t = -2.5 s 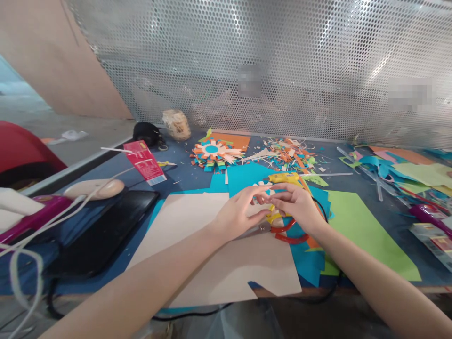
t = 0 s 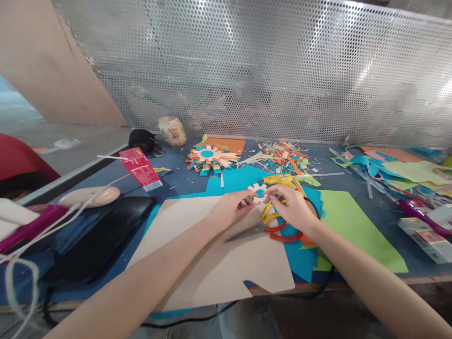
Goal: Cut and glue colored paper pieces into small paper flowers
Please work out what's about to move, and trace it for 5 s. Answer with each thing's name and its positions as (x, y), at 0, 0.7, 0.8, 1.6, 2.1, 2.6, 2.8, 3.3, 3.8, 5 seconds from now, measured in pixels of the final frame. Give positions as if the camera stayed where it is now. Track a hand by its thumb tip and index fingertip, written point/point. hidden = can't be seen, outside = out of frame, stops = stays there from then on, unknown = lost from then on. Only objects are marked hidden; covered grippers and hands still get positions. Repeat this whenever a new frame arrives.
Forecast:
left hand: (254, 206)/(259, 198) (250, 203)/(258, 192) (250, 203)/(258, 193) (251, 202)/(257, 186) (250, 202)/(259, 186) (243, 184)/(237, 165) (247, 199)/(249, 179) (241, 202)/(251, 186) (245, 200)/(251, 190) unknown
right hand: (272, 199)/(265, 196) (272, 198)/(263, 197) (271, 198)/(264, 197) (265, 211)/(257, 199) (266, 212)/(258, 201) (264, 212)/(256, 201) (260, 218)/(251, 201) (253, 223)/(246, 200) (268, 224)/(254, 203) (249, 210)/(238, 204)

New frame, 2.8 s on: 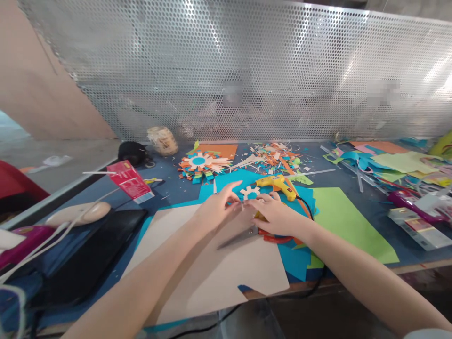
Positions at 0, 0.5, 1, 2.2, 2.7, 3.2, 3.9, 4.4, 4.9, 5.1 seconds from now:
left hand: (239, 203)/(241, 183) (234, 206)/(242, 189) (237, 204)/(243, 193) unknown
right hand: (253, 220)/(244, 204) (246, 226)/(238, 204) (259, 226)/(245, 207) (242, 214)/(231, 208) (246, 210)/(235, 201) (245, 213)/(234, 196) (273, 257)/(256, 259) outside (262, 196)/(254, 192) (252, 199)/(249, 190)

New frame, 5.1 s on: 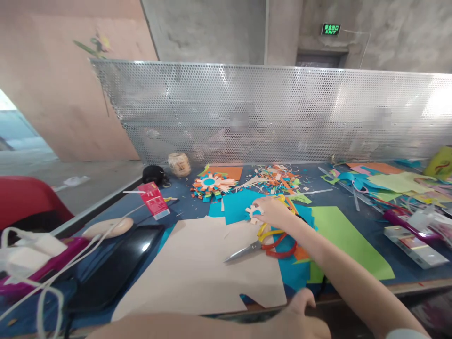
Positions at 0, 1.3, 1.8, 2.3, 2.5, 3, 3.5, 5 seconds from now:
small peach paper flower ring: (256, 214) (247, 220) (248, 222) (247, 223) (246, 223) (244, 223) (238, 216) (249, 206)
blue paper square: (239, 206) (239, 206) (239, 206) (239, 206) (239, 206) (236, 207) (227, 195) (216, 181)
right hand: (255, 216)/(253, 208) (249, 230)/(247, 232) (253, 221)/(245, 214) unknown

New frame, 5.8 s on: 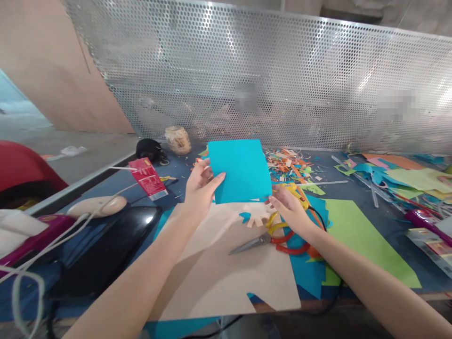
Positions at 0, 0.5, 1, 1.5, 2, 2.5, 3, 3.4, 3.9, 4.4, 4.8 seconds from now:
blue paper square: (239, 170) (248, 176) (267, 166) (245, 189) (250, 182) (257, 176) (257, 178) (257, 178) (257, 178) (257, 176) (261, 189)
left hand: (225, 173)/(215, 161) (236, 177)/(237, 168) (257, 224)/(267, 200) (215, 174)/(238, 174) (239, 181)/(237, 174) (238, 182)/(231, 186) (232, 177)/(230, 178) (233, 180)/(230, 180) (233, 179)/(230, 183) (236, 181)/(230, 186) (246, 194)/(240, 195)
right hand: (269, 198)/(265, 191) (268, 197)/(274, 204) (284, 185)/(285, 189) (268, 205)/(278, 210) (274, 197)/(286, 202) (284, 185)/(292, 191) (284, 185)/(294, 191) (284, 186)/(294, 191) (287, 182)/(293, 192) (284, 183)/(291, 193) (287, 185)/(290, 188)

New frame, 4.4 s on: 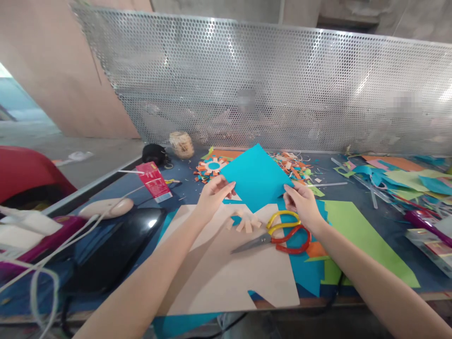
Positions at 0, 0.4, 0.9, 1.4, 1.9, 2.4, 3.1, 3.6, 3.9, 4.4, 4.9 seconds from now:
blue paper square: (256, 177) (260, 189) (259, 187) (265, 181) (263, 187) (244, 165) (226, 152) (222, 147) (231, 149) (241, 153) (244, 155)
scissors with red and yellow handles: (270, 238) (270, 238) (270, 238) (270, 238) (270, 238) (270, 238) (275, 229) (264, 202) (259, 204) stops
left hand: (237, 183)/(231, 188) (246, 196)/(241, 197) (245, 190)/(237, 199) (250, 197)/(241, 205) (244, 190)/(233, 198) (229, 178)/(225, 188) (215, 170)/(213, 179) (213, 167)/(209, 179) (220, 170)/(215, 181) (227, 176)/(225, 183) (229, 176)/(227, 182)
right hand: (283, 184)/(290, 194) (285, 186)/(288, 189) (285, 186)/(282, 188) (280, 190)/(288, 180) (286, 185)/(286, 183) (288, 232)/(278, 225) (293, 228)/(286, 221) (258, 208)/(270, 211) (258, 214)/(269, 219) (261, 218)/(270, 222) (260, 218)/(271, 223)

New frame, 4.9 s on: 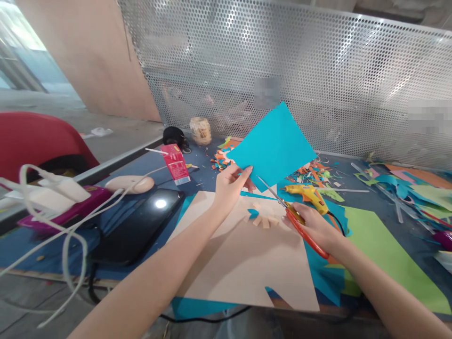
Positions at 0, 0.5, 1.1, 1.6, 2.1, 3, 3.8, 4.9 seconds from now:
blue paper square: (273, 148) (272, 149) (272, 150) (265, 155) (274, 157) (282, 158) (270, 174) (271, 185)
left hand: (254, 168)/(251, 174) (254, 168)/(248, 178) (253, 169)/(248, 178) (256, 170)/(249, 174) (258, 174)/(254, 180) (261, 177)/(254, 184) (265, 175)/(259, 186) (273, 187)/(263, 195)

